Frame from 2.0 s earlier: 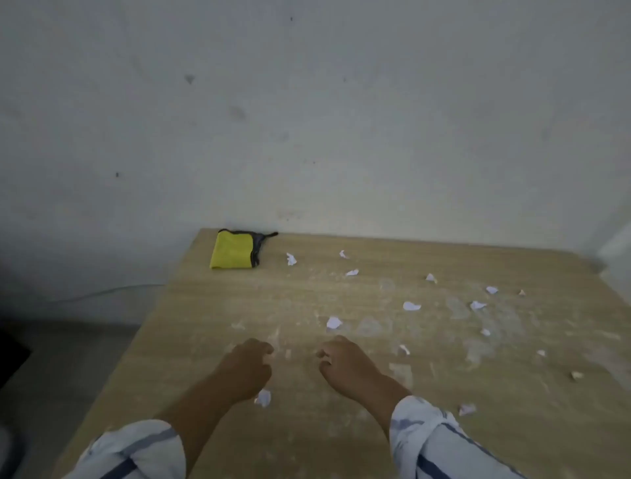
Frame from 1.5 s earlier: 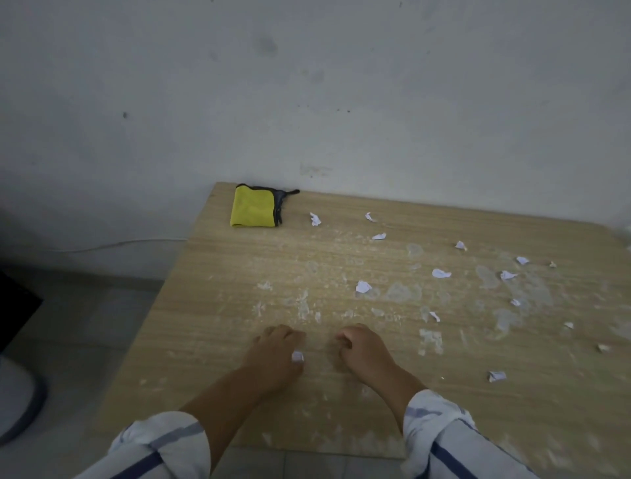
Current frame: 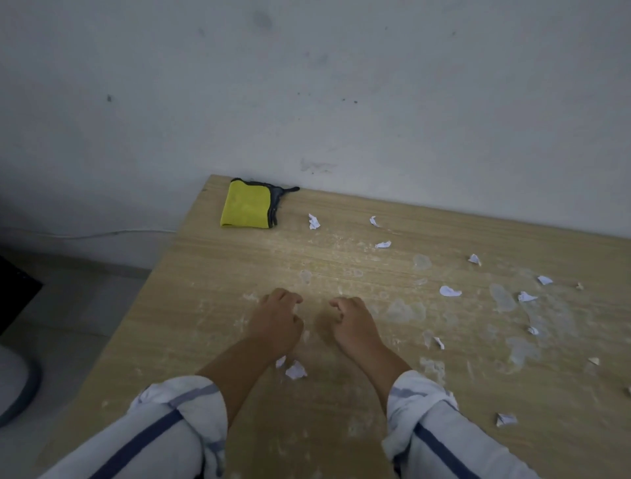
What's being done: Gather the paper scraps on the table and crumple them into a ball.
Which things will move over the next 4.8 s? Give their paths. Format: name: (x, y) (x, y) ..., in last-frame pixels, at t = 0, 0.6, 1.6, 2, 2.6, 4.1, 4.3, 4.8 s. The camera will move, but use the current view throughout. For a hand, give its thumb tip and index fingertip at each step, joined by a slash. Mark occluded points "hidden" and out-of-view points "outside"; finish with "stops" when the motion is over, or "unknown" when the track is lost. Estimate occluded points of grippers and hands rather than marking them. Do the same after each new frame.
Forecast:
left hand: (295, 313)/(300, 294) (333, 263)/(316, 244) (305, 245)/(311, 241) (298, 259)/(297, 252) (292, 258)/(291, 250) (271, 364)/(279, 357) (277, 366)/(284, 357) (365, 391)/(368, 362)
right hand: (335, 320)/(330, 299) (379, 254)/(376, 232) (379, 227)/(373, 228) (356, 271)/(347, 275) (346, 302)/(337, 304) (291, 370)/(294, 369) (291, 375)/(299, 363) (379, 391)/(381, 365)

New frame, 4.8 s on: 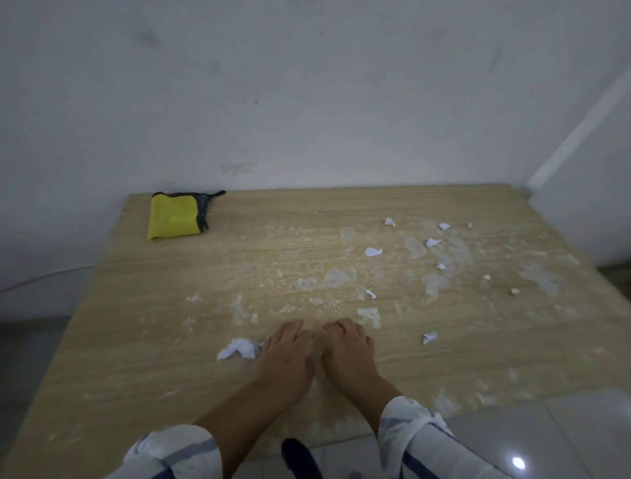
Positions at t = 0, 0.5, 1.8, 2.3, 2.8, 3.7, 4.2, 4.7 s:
bunch of crumpled white paper scraps: (239, 349) (239, 349) (239, 349) (239, 349) (239, 349) (258, 349) (244, 352) (244, 352)
left hand: (312, 346)/(312, 323) (377, 341)/(355, 313) (365, 304)/(370, 303) (336, 292)/(337, 288) (224, 338)/(226, 330) (246, 349)/(242, 325) (348, 348)/(335, 318) (398, 323)/(373, 298)
right hand: (323, 342)/(324, 323) (426, 340)/(415, 326) (377, 253)/(370, 258) (354, 292)/(347, 294) (263, 327)/(258, 332) (264, 352)/(264, 327) (359, 339)/(364, 316) (404, 322)/(406, 301)

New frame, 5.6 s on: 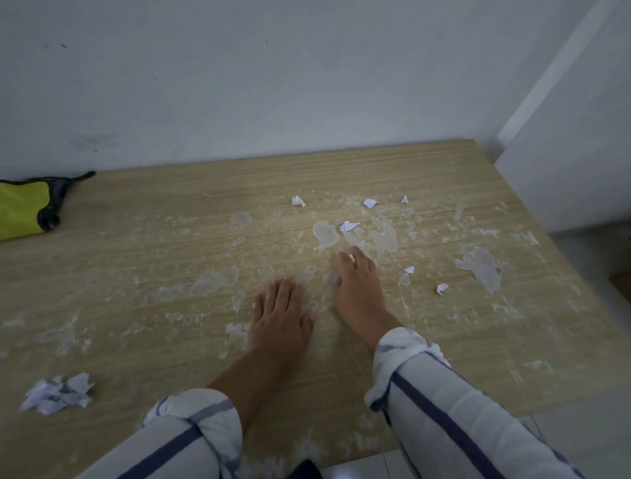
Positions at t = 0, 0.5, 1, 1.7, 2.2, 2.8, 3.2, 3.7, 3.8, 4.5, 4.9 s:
white paper scrap: (348, 226) (348, 226) (348, 226) (341, 229) (210, 292) hidden hidden hidden hidden hidden hidden
bunch of crumpled white paper scraps: (58, 394) (58, 394) (58, 394) (58, 394) (58, 394) (86, 384) (96, 378) (113, 369) (113, 372) (120, 363) (106, 379)
left hand: (312, 308)/(297, 278) (317, 292)/(309, 262) (311, 221)/(305, 191) (308, 233)/(312, 231) (181, 279)/(188, 270) (27, 381)/(41, 363) (66, 383)/(76, 375) (66, 383)/(67, 347) (63, 386)/(58, 348) (72, 383)/(63, 346) (177, 364)/(184, 326)
right hand: (339, 275)/(342, 250) (337, 265)/(337, 269) (342, 261)/(336, 265) (347, 230)/(342, 225) (214, 289)/(204, 284) (92, 378)/(96, 377) (73, 389)/(84, 379) (89, 388)/(88, 352) (89, 393)/(89, 350) (102, 373)/(116, 339) (207, 343)/(220, 318)

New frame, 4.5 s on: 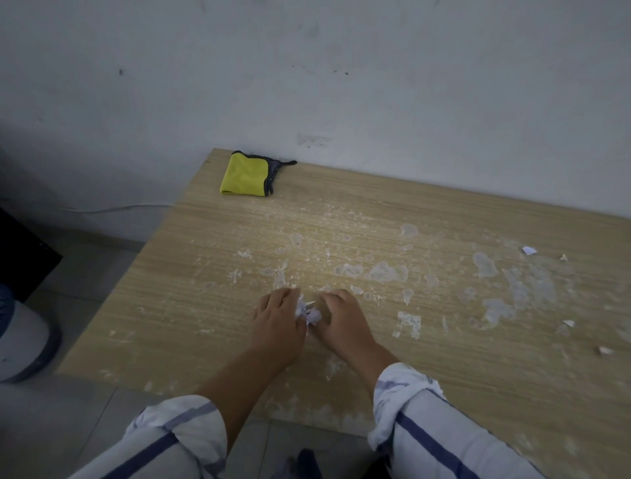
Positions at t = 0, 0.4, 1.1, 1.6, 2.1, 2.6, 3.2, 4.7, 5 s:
left hand: (301, 311)/(295, 282) (369, 327)/(372, 300) (506, 342)/(478, 310) (558, 347)/(525, 313) (558, 347)/(531, 312) (560, 339)/(531, 309) (528, 262)/(533, 240) (510, 274)/(508, 276) (460, 269)/(460, 271)
right hand: (315, 313)/(320, 291) (391, 319)/(396, 304) (507, 343)/(499, 330) (560, 351)/(551, 341) (587, 347)/(574, 347) (577, 321)/(567, 315) (547, 326)/(553, 315) (525, 281)/(525, 285) (463, 275)/(463, 279)

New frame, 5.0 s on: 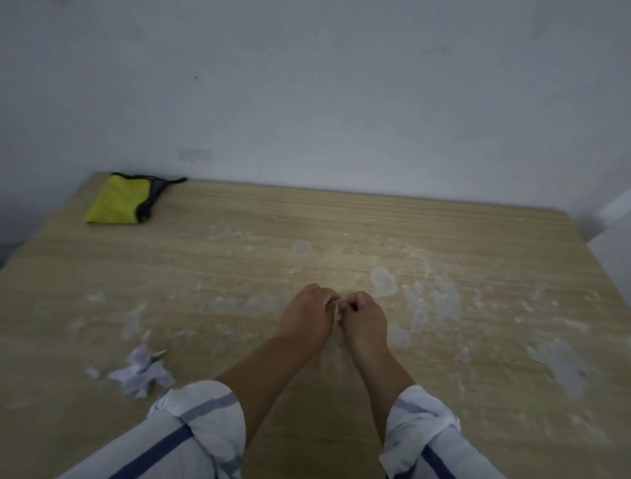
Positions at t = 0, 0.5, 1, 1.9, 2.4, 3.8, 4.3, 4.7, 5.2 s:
bunch of crumpled white paper scraps: (141, 372) (141, 372) (142, 372) (128, 371) (135, 370) (139, 374) stops
left hand: (333, 297)/(338, 298) (130, 330)/(140, 327) (106, 361)/(127, 334) (123, 364)/(133, 369) (112, 375)/(118, 339) (144, 306)/(142, 285) (148, 285)/(140, 261) (136, 271)/(138, 252) (145, 269)/(142, 250)
right hand: (344, 301)/(339, 307) (171, 339)/(157, 349) (138, 376)/(158, 337) (133, 374)/(139, 355) (133, 383)/(154, 336) (170, 319)/(194, 299) (176, 291)/(194, 268) (183, 269)/(202, 250) (187, 268)/(198, 251)

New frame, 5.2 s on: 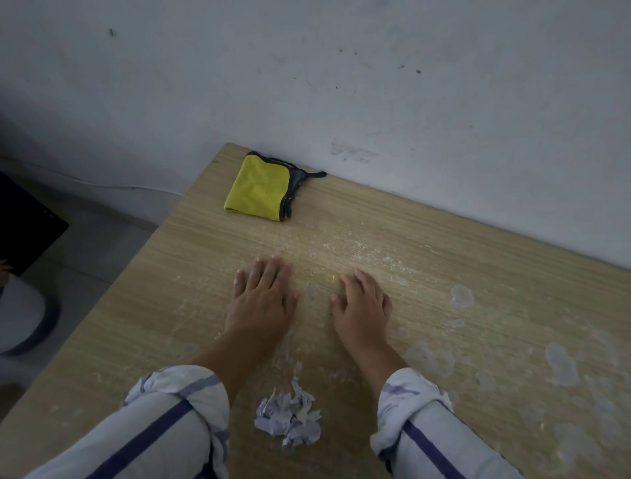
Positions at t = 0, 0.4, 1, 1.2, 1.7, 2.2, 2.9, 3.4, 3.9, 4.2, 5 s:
left hand: (295, 286)/(286, 258) (330, 278)/(336, 263) (332, 275)/(334, 273) (331, 273)/(334, 274) (327, 270)/(329, 268) (328, 274)/(335, 270) (308, 286)/(326, 258) (279, 342)/(287, 334) (269, 425)/(273, 367) (274, 429)/(280, 372) (272, 426)/(287, 377)
right hand: (336, 293)/(344, 272) (340, 289)/(348, 273) (341, 291)/(346, 283) (342, 293)/(347, 285) (339, 283)/(341, 274) (346, 279)/(345, 279) (337, 278)/(334, 276) (320, 364)/(324, 381) (300, 406)/(306, 423) (292, 398)/(299, 418) (313, 404)/(299, 394)

